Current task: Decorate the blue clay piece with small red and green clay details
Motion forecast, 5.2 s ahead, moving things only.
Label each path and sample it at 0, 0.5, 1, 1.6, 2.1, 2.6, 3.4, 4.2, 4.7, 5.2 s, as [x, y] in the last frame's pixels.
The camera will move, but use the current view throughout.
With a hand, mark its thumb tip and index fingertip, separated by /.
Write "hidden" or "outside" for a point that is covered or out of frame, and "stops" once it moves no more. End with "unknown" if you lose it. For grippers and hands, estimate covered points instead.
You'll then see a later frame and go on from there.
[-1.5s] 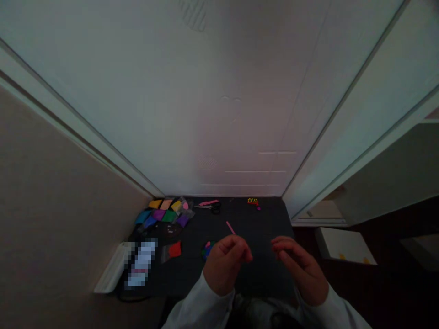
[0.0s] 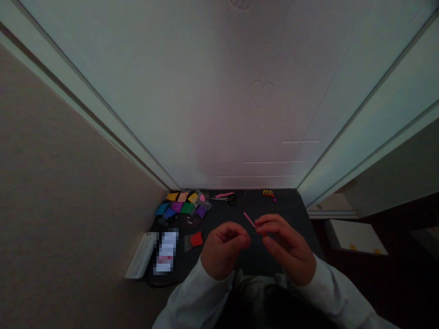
small red clay piece: hidden hidden [251, 231] [254, 239] [261, 236] [252, 239] [260, 228] [260, 225] stops
left hand: [247, 236]/[243, 236] [243, 234]/[240, 237] [247, 227]/[251, 236] [238, 226]/[267, 236] [228, 230]/[261, 234] unknown
right hand: [266, 241]/[258, 235] [264, 240]/[259, 232] [258, 242]/[254, 231] [255, 240]/[263, 215] [257, 239]/[268, 207] [255, 236]/[263, 207] [259, 230]/[265, 207] [261, 225]/[265, 206] [258, 226]/[261, 208] [260, 227]/[255, 220]

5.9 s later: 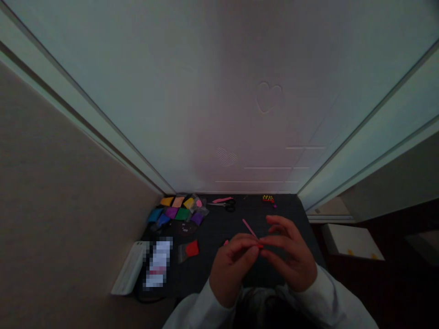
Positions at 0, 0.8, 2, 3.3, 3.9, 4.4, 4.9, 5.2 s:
small red clay piece: [261, 247] [272, 238] [288, 249] [280, 247] [270, 242] [267, 276] [248, 288] [251, 288]
left hand: [257, 249]/[262, 249] [223, 224]/[224, 222] [217, 229]/[215, 226] unknown
right hand: [266, 251]/[261, 243] [274, 245]/[271, 241] [291, 250]/[288, 245] [283, 248]/[283, 242] [271, 246]/[277, 246] [266, 278]/[275, 285] [244, 286]/[256, 262] [248, 290]/[257, 255]

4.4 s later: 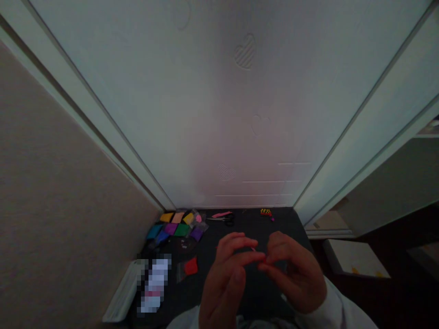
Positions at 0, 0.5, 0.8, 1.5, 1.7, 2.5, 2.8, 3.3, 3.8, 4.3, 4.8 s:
small red clay piece: [263, 262] [248, 275] [251, 275] [260, 260] [258, 253] [256, 255] [256, 257] [259, 255] [260, 253] [259, 249] [257, 246]
left hand: [242, 270]/[262, 260] [237, 278]/[257, 272] [237, 275]/[257, 272] [244, 249]/[268, 257] [243, 244]/[266, 251] [249, 247]/[269, 253] [249, 244]/[273, 255] [244, 242]/[265, 252] [244, 244]/[262, 252] [247, 245]/[258, 248] [254, 248]/[256, 247]
right hand: [262, 265]/[268, 268] [245, 276]/[254, 254] [248, 279]/[255, 247] [258, 261]/[265, 234] [256, 256]/[263, 230] [255, 256]/[261, 232] [256, 260]/[263, 234] [256, 260]/[262, 232] [257, 259]/[262, 241] [260, 251]/[263, 246] [261, 247]/[258, 245]

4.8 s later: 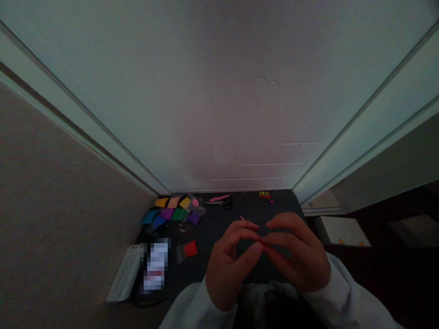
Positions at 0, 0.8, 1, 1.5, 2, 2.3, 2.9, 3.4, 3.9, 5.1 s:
left hand: [259, 244]/[261, 244] [258, 240]/[261, 243] [257, 240]/[262, 243] [257, 257]/[266, 250] [257, 257]/[264, 248] [255, 259]/[265, 248] [256, 267]/[266, 247] [254, 261]/[262, 240] [256, 260]/[262, 240] [253, 253]/[259, 244]
right hand: [267, 244]/[264, 242] [267, 247]/[263, 240] [268, 245]/[264, 241] [274, 254]/[273, 250] [274, 254]/[272, 250] [272, 253]/[270, 250] [273, 250]/[272, 246] [268, 247]/[268, 243] [268, 248]/[266, 244] [267, 255]/[264, 249]

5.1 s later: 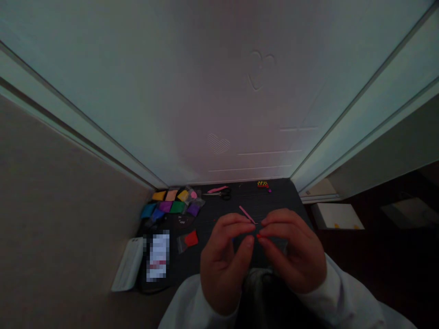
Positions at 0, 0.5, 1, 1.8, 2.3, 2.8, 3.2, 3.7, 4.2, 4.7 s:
small red clay piece: [258, 236] [259, 236] [259, 237] [261, 239] [261, 239] [263, 239] [259, 242] [254, 236] [255, 240] [261, 249]
left hand: [249, 239]/[255, 231] [253, 241]/[259, 235] [253, 241]/[260, 236] [254, 242]/[259, 237] [255, 243]/[258, 239] [258, 244]/[261, 242] [261, 248]/[256, 248] [252, 240]/[257, 234] [253, 240]/[252, 239] [261, 252]/[264, 253]
right hand: [264, 240]/[261, 235] [265, 241]/[261, 236] [265, 244]/[260, 237] [270, 243]/[266, 236] [268, 243]/[265, 238] [269, 244]/[263, 238] [269, 248]/[260, 242] [270, 252]/[257, 240] [271, 244]/[264, 239] [269, 259]/[255, 243]

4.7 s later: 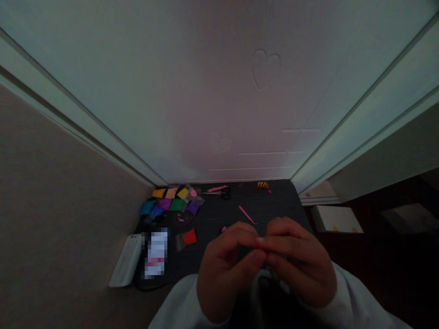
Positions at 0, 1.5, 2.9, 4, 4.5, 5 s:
small red clay piece: [263, 249] [265, 257] [265, 256] [263, 259] stops
left hand: [263, 252]/[266, 254] [262, 269]/[251, 297] [274, 273]/[253, 298] [264, 276]/[241, 300] [272, 276]/[241, 304] [272, 279]/[241, 302]
right hand: [270, 260]/[257, 243] [274, 262]/[273, 256] [272, 257]/[271, 253] [269, 260]/[269, 256] [270, 262]/[270, 258] [268, 263]/[269, 259]

